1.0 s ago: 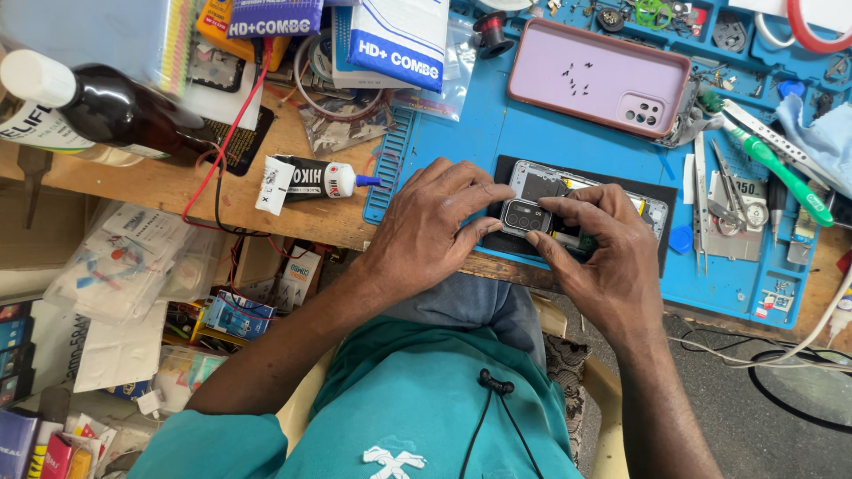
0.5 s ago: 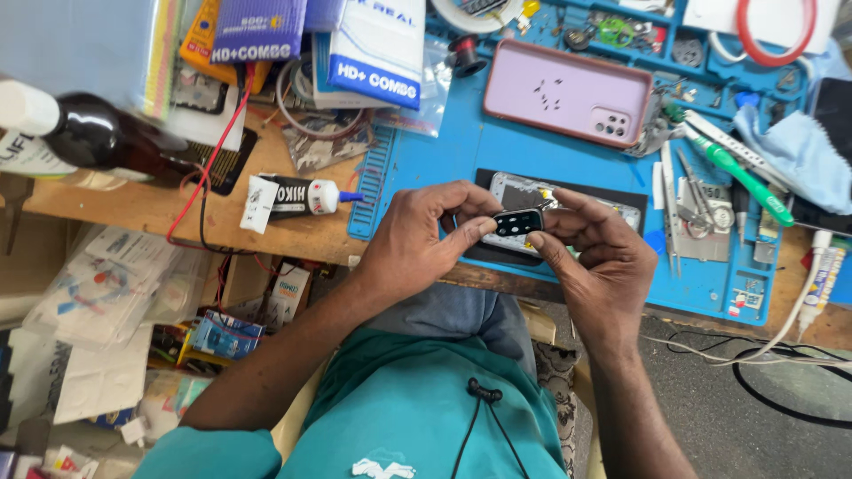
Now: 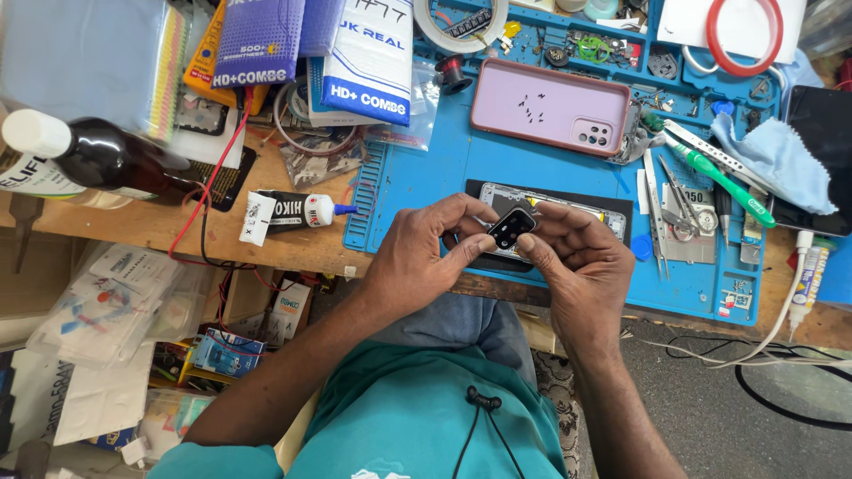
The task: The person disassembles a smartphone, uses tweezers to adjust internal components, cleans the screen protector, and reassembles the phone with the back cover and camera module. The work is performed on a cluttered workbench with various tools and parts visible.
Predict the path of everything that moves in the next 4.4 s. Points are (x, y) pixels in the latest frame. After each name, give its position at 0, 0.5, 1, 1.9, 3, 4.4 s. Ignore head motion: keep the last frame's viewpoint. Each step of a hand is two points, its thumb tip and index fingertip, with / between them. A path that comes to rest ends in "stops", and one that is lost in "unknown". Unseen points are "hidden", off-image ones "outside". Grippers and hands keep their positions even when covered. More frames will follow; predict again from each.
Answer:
black camera module cover: (510, 228) (516, 225) (554, 224) (514, 229) (503, 239) (505, 237)
left hand: (492, 242)/(494, 217) (484, 223)/(494, 198) (467, 223)/(478, 197) (456, 219)/(470, 194) (482, 242)/(484, 227) (494, 262)/(504, 224)
right hand: (524, 241)/(541, 209) (536, 248)/(547, 211) (567, 241)/(588, 206) (527, 250)/(535, 214) (529, 252)/(521, 235) (608, 259)/(603, 246)

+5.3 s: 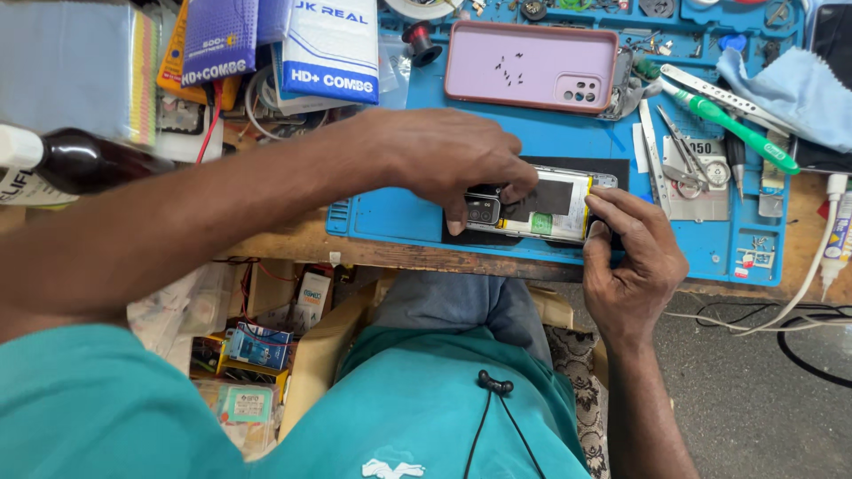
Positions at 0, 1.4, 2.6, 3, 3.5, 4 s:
black camera module cover: (481, 210) (568, 81) (558, 66) stops
black and silver precision screwdriver: (736, 158) (777, 297) (850, 194) outside outside outside
left hand: (454, 236)/(503, 198) (545, 96)/(565, 87) (422, 227)/(422, 174) stops
right hand: (599, 226)/(592, 200) (767, 268)/(786, 253) outside outside (840, 248)/outside (848, 244)/outside

